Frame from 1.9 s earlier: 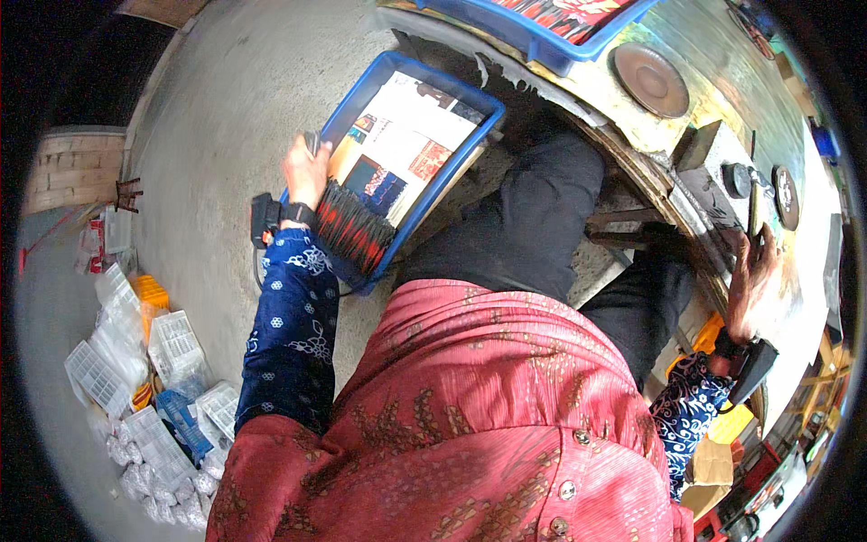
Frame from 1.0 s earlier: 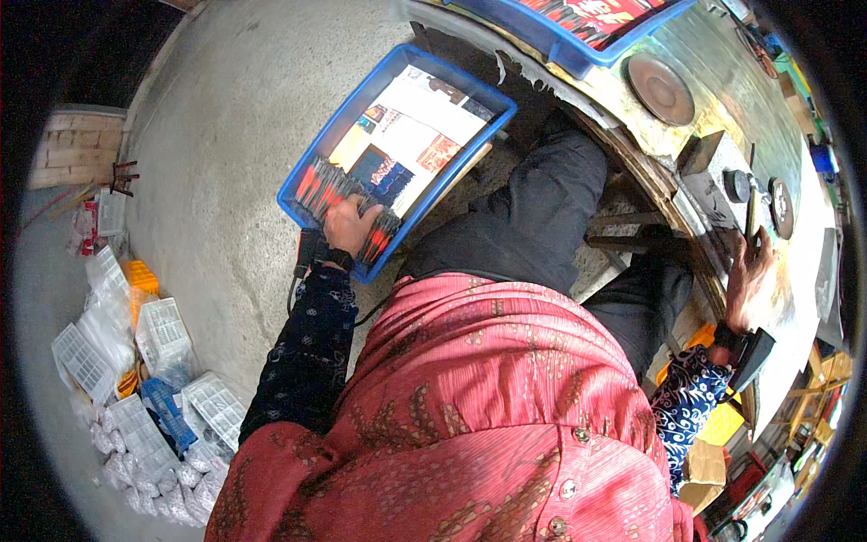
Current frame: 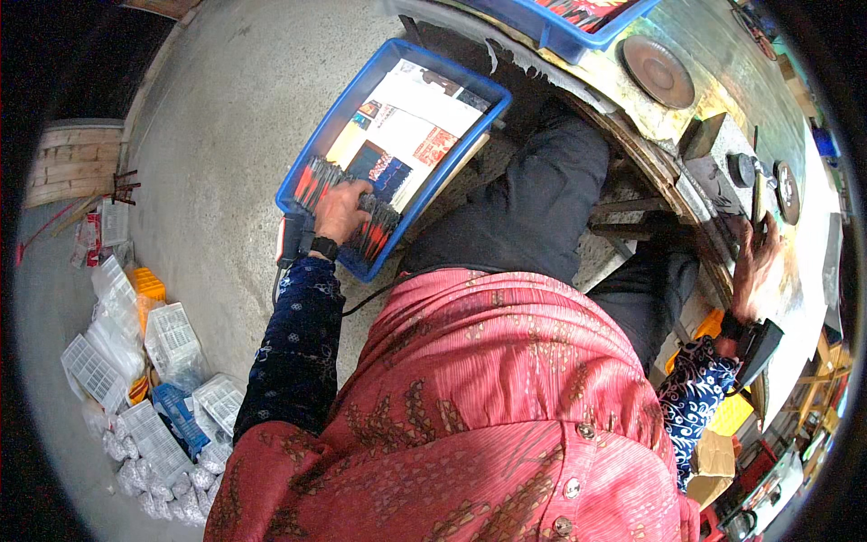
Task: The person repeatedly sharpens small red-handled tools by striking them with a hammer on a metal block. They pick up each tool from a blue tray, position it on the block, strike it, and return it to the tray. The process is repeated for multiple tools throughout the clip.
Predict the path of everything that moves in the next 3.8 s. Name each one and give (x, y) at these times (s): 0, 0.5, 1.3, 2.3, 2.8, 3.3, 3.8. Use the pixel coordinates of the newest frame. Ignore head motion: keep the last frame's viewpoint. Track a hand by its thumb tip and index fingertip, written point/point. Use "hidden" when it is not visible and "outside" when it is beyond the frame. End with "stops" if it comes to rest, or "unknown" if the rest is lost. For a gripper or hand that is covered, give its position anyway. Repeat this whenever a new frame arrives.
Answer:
left hand: (362, 212)/(366, 194) (362, 216)/(375, 199) (377, 196)/(377, 183) (395, 157)/(396, 141) (484, 16)/(487, 7) outside outside
right hand: (748, 219)/(768, 210) (749, 220)/(768, 213) (749, 220)/(768, 212) (737, 220)/(758, 211) (732, 225)/(754, 214) stops

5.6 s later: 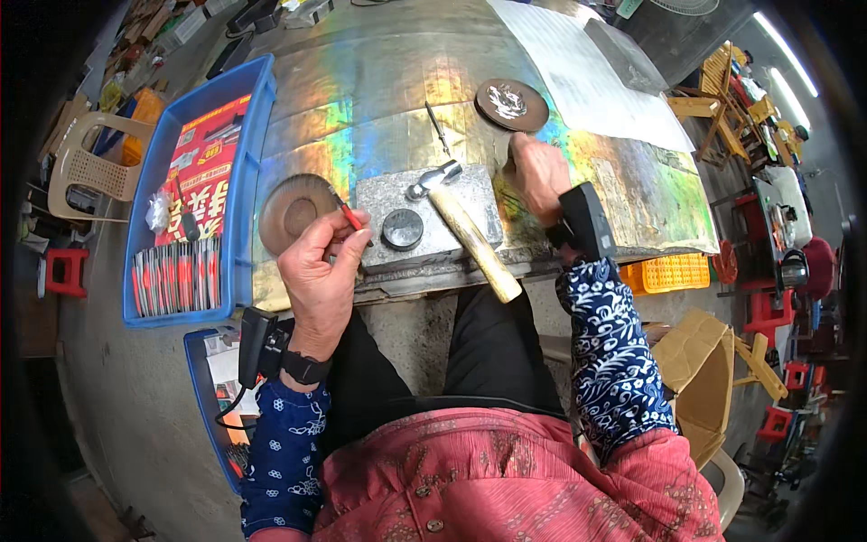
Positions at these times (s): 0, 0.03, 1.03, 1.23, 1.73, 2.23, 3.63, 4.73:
wooden-handled hammer: (465, 230) (465, 230) (465, 230) (465, 230) (465, 230) (457, 226) (514, 180) (789, 142)
small red-handled tool: (351, 217) (353, 218) (342, 251) (343, 252) (345, 254) (337, 209) (407, 202) (413, 201)
tiny metal tip: hidden hidden (405, 279) (406, 280) (413, 276) (394, 244) hidden hidden
left hand: (364, 231)/(360, 215) (366, 233)/(362, 216) (354, 262)/(363, 243) (351, 263)/(362, 246) (365, 263)/(371, 245) (365, 221)/(366, 208) (405, 222)/(403, 207) (408, 220)/(403, 206)
right hand: (508, 163)/(519, 158) (513, 167)/(522, 159) (422, 280)/(420, 271) (424, 284)/(425, 281) (424, 282)/(430, 281) (472, 259)/(485, 238) (550, 254)/(562, 214) (703, 312)/(751, 180)

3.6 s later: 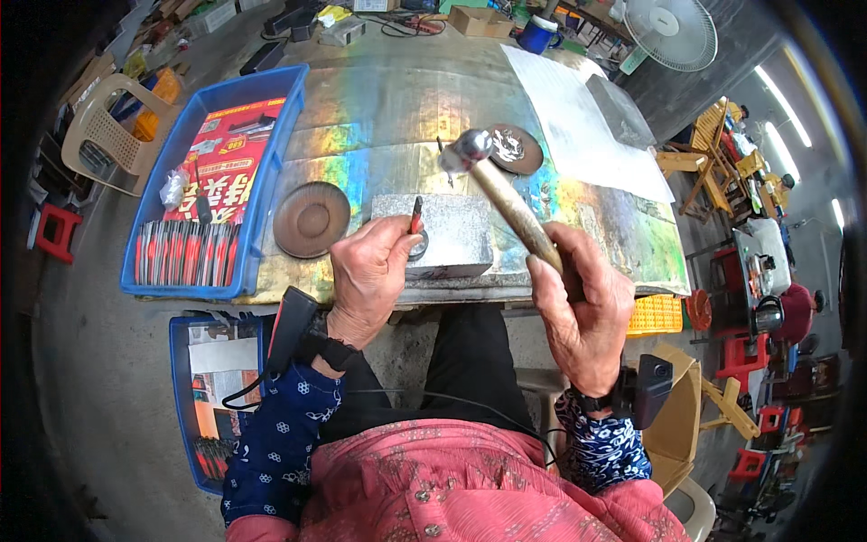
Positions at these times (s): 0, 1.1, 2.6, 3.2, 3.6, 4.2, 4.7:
wooden-handled hammer: (512, 206) (687, 164) (464, 239) (462, 242) (476, 247) stops
small red-handled tool: (416, 220) (419, 220) (319, 211) (310, 221) stops
small red-handled tool: hidden hidden hidden hidden hidden (199, 211) (338, 221)
left hand: (413, 236)/(413, 223) (415, 235)/(412, 222) (305, 220)/(306, 218) (217, 242)/(219, 214) (210, 239)/(208, 215) (203, 217)/(198, 210) (347, 220)/(343, 216)
right hand: (535, 268)/(547, 236) (644, 283)/(674, 196) (489, 276)/(497, 243) (491, 273)/(499, 245) (510, 256)/(515, 237) (497, 209)/(499, 202) (485, 189)/(492, 195)

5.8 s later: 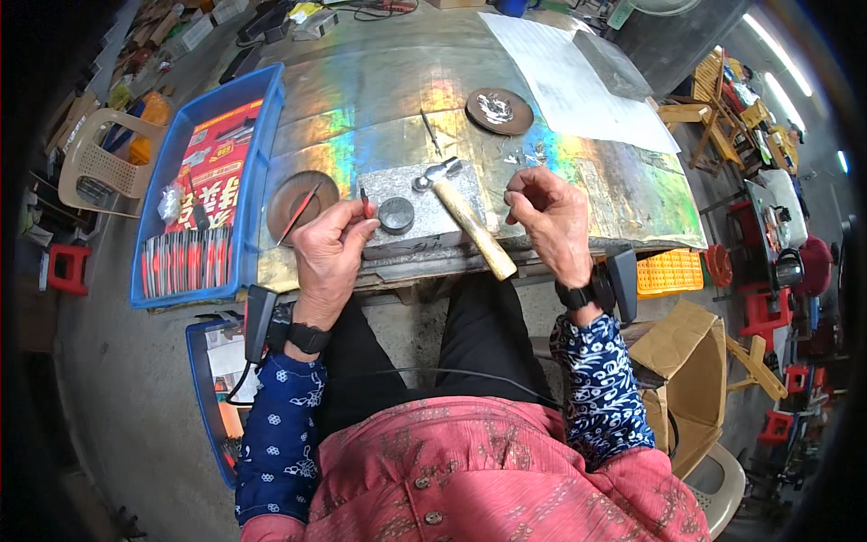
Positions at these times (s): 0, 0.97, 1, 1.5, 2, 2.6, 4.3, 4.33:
wooden-handled hammer: (465, 218) (465, 218) (465, 218) (465, 218) (465, 218) (453, 205) (445, 119) (488, 77)
small red-handled tool: (367, 207) (351, 230) (351, 231) (352, 244) (341, 202) (361, 184) (404, 192) (405, 193)
tiny metal tip: hidden (409, 266) (409, 266) (408, 273) (391, 232) hidden hidden hidden
left hand: (371, 221)/(370, 210) (371, 246)/(376, 230) (372, 246)/(377, 231) (372, 257)/(377, 244) (361, 212)/(365, 202) (385, 200)/(383, 191) (401, 209)/(395, 196) (401, 209)/(395, 196)
right hand: (511, 196)/(508, 190) (425, 271)/(421, 258) (425, 272)/(421, 258) (420, 282)/(426, 272) (437, 244)/(446, 234) (477, 249)/(481, 214) (543, 214)/(537, 150) (564, 213)/(562, 139)

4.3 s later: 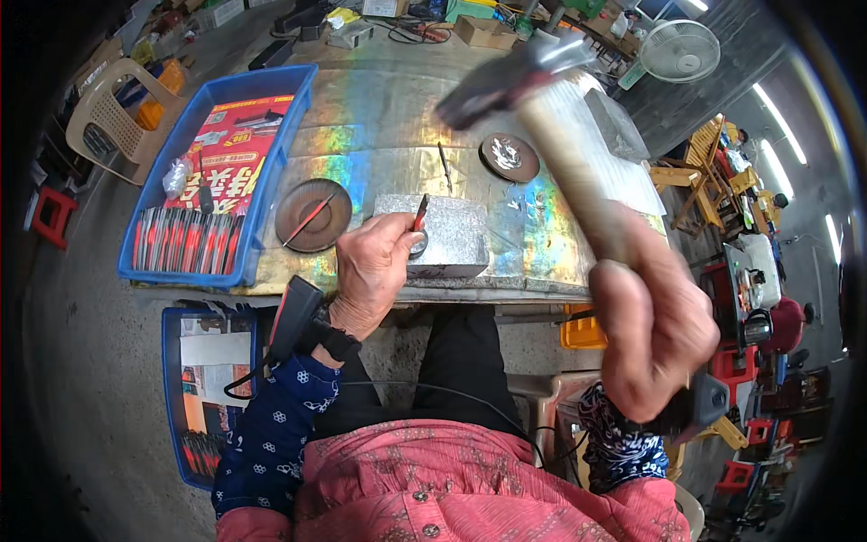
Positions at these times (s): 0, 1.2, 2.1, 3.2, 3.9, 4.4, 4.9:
wooden-handled hammer: (569, 156) (472, 234) (464, 236) (472, 243) stops
small red-handled tool: (419, 220) (312, 211) (318, 209) (310, 221) stops
small red-handled tool: hidden hidden hidden hidden (209, 188) (355, 219) (378, 220)
left hand: (416, 234)/(413, 222) (333, 223)/(335, 215) (300, 227)/(304, 222) (216, 237)/(219, 203) (215, 199)/(209, 188) (355, 209)/(353, 193) (388, 233)/(380, 222)
right hand: (588, 265)/(596, 208) (492, 274)/(502, 239) (476, 281)/(491, 240) (498, 257)/(507, 237) (511, 203)/(511, 192) (502, 189)/(507, 193) (505, 214)/(513, 206)

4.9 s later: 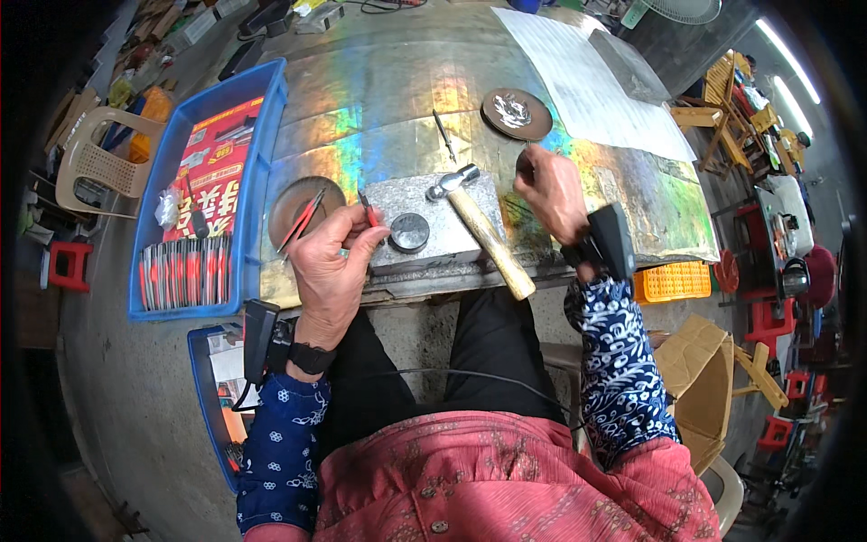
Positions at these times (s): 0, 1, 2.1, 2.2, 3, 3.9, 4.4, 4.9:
wooden-handled hammer: (481, 230) (481, 230) (481, 230) (481, 230) (473, 216) (481, 207) (540, 212) (470, 206)
small red-handled tool: (370, 214) (362, 256) (353, 267) (352, 266) (366, 197) (405, 212) (413, 208) (415, 208)
left hand: (383, 227)/(373, 216) (374, 261)/(382, 248) (379, 273)/(384, 257) (378, 273)/(384, 258) (388, 210)/(389, 202) (411, 224)/(405, 214) stops
right hand: (520, 179)/(527, 170) (439, 291)/(438, 285) (429, 288)/(433, 287) (428, 288)/(432, 285) (492, 256)/(499, 224) (508, 241)/(511, 210) (562, 295)/(586, 242) (530, 274)/(527, 216)

